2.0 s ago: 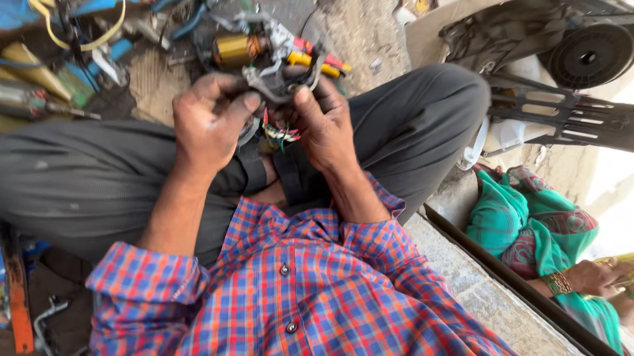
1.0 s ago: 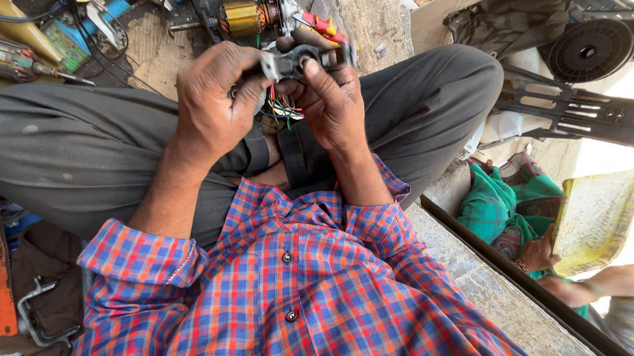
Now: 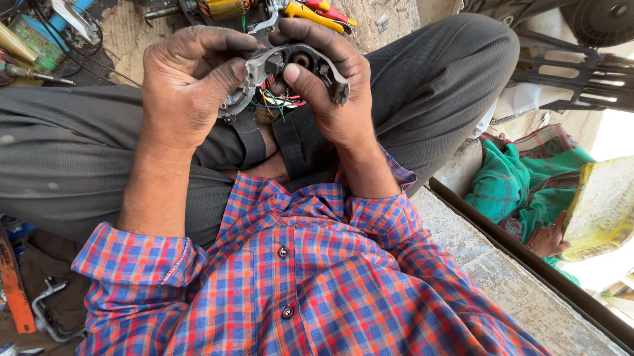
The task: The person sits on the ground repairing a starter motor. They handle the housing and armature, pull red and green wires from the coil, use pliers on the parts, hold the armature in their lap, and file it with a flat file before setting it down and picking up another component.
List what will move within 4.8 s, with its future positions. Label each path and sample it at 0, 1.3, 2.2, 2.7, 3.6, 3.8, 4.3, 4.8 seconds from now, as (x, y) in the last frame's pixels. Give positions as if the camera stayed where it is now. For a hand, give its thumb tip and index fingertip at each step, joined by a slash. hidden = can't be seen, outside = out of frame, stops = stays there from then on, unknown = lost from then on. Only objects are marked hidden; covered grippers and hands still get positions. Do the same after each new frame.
grey U-shaped metal motor bracket: (295, 63) (307, 87) (310, 87) (287, 42) (349, 101) (380, 81) (385, 19) (410, 16)
round silver motor end housing: (234, 102) (234, 102) (234, 102) (234, 102) (234, 102) (234, 102) (219, 83) (125, 57)
left hand: (249, 64)/(245, 42) (286, 132)/(276, 112) (288, 132)/(279, 110) (282, 100)/(253, 42) (299, 135)/(290, 65) (134, 48)/(89, 24) (185, 73)/(180, 47) (95, 68)/(64, 39)
right hand: (286, 70)/(288, 33) (343, 88)/(325, 56) (338, 98)/(327, 60) (358, 48)/(310, 17) (393, 81)/(319, 71) (422, 54)/(362, 64) (433, 5)/outside (462, 16)/outside

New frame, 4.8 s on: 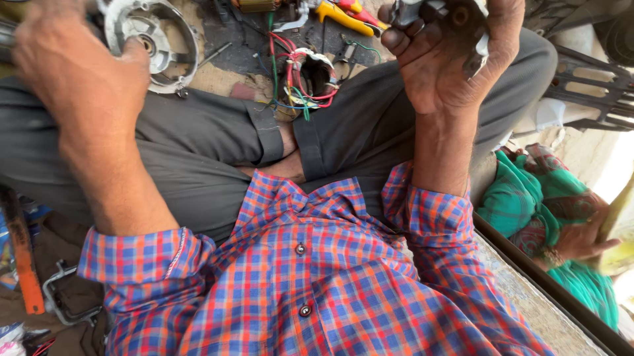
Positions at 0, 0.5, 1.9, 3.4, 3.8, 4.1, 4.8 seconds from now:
grey U-shaped metal motor bracket: (451, 18) (478, 18) (443, 4) hidden hidden hidden hidden
stator coil with red and green wires: (312, 77) (325, 70) (304, 120) hidden (278, 166) (449, 173) (471, 152)
left hand: (120, 54)/(92, 22) (311, 86)/(313, 64) (232, 152)/(254, 86) unknown
right hand: (511, 20)/outside (536, 16)/(477, 4) outside (274, 92)/(279, 71) (286, 113)/(278, 54) (312, 198)/(333, 22) (327, 148)/(381, 3)

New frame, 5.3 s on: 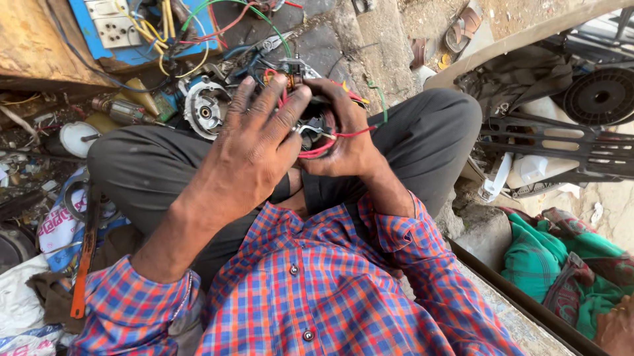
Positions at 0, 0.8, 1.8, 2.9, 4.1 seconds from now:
stator coil with red and green wires: (307, 124) (310, 120) (307, 111) (372, 69) (401, 52)
left hand: (293, 150)/(292, 138) (305, 141)/(322, 112) (274, 123)/(287, 101) (205, 109)/(196, 90) (269, 103)/(264, 66)
right hand: (297, 155)/(312, 81) (299, 155)/(305, 83) (297, 149)/(297, 85) (414, 72)/(373, 45) (450, 52)/(382, 33)

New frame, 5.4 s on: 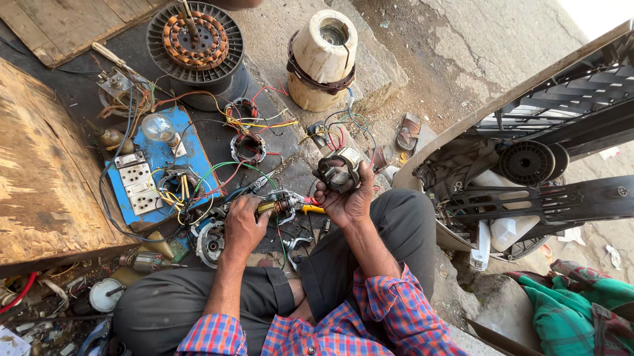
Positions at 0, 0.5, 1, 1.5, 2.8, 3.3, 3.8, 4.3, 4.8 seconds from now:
stator coil with red and green wires: (340, 171) (339, 171) (322, 174) (294, 160) (289, 140) stops
gold armature with silver bracket: (269, 207) (269, 207) (273, 208) (270, 205) (270, 206) (265, 206) (247, 201) stops
left hand: (268, 214)/(258, 199) (268, 214)/(258, 198) (271, 223)/(262, 200) (263, 218)/(257, 198) (272, 220)/(261, 201) (307, 251)/(315, 244) (280, 223)/(280, 219) (290, 245)/(290, 245) (275, 223)/(272, 228)
right hand: (367, 164)/(329, 162) (366, 164)/(329, 161) (328, 167)/(317, 169) (272, 167)/(299, 144) (296, 184)/(322, 172) (288, 201)/(290, 185) (285, 219)/(306, 193) (295, 211)/(300, 197) (306, 271)/(310, 268)

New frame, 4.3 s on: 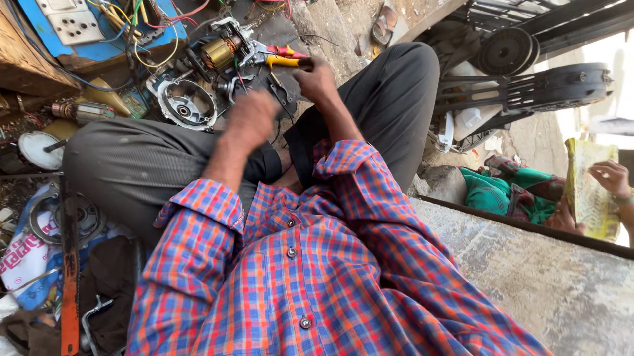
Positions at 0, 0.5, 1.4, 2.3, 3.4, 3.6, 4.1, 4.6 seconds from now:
left hand: (272, 108)/(270, 110) (255, 80)/(250, 89) (260, 109)/(258, 113) (242, 113)/(245, 111) (277, 134)/(270, 128) stops
right hand: (283, 63)/(287, 49) (287, 138)/(290, 137) (267, 190)/(268, 183) (300, 89)/(291, 81) (313, 38)/(311, 18) (308, 26)/(306, 3) (314, 30)/(312, 8) (314, 30)/(313, 7)

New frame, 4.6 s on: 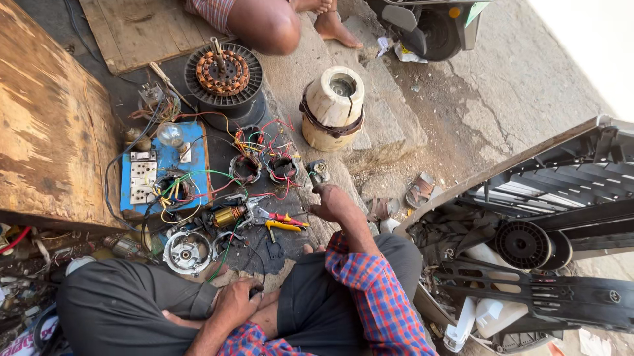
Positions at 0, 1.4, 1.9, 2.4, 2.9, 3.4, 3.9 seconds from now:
small dark metal part with thin rod: (256, 290) (205, 53) (204, 61) (203, 59) (182, 56) (195, 76) (212, 54)
left hand: (261, 295)/(260, 285) (202, 48)/(205, 39) (213, 59)/(212, 55) (209, 59)/(209, 53) (182, 44)/(179, 45) (195, 61)/(194, 59) (214, 41)/(213, 37)
right hand: (311, 210)/(315, 192) (307, 207)/(313, 192) (300, 212)/(309, 198) (301, 211)/(308, 196) (299, 208)/(305, 193) stops

